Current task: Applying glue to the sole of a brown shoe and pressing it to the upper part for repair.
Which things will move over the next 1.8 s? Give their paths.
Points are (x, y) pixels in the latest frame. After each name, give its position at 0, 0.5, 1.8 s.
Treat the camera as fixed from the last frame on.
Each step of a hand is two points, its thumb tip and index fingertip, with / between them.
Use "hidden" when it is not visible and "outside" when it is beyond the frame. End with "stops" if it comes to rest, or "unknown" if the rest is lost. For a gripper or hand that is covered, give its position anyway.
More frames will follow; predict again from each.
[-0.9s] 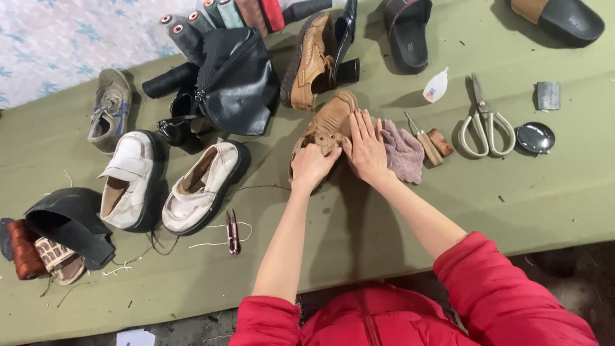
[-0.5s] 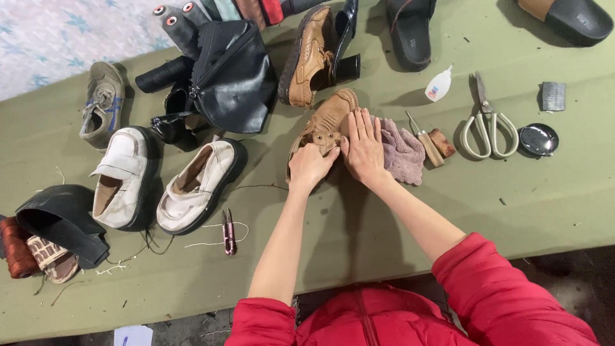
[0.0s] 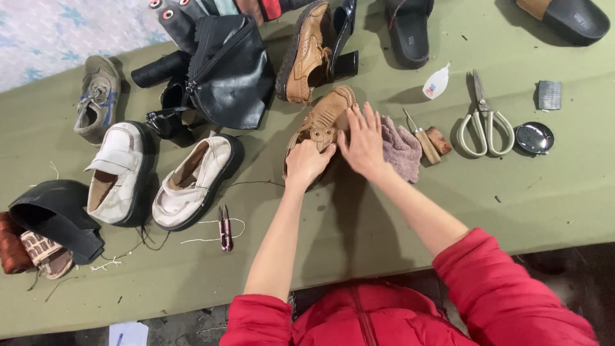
brown leather shoe with dark sole: (322, 129) (316, 146) (326, 136)
left hand: (336, 146)/(317, 153) (328, 166)/(307, 167) (310, 137)/(315, 153)
right hand: (339, 133)/(347, 109) (342, 85)/(354, 104) (373, 90)/(344, 107)

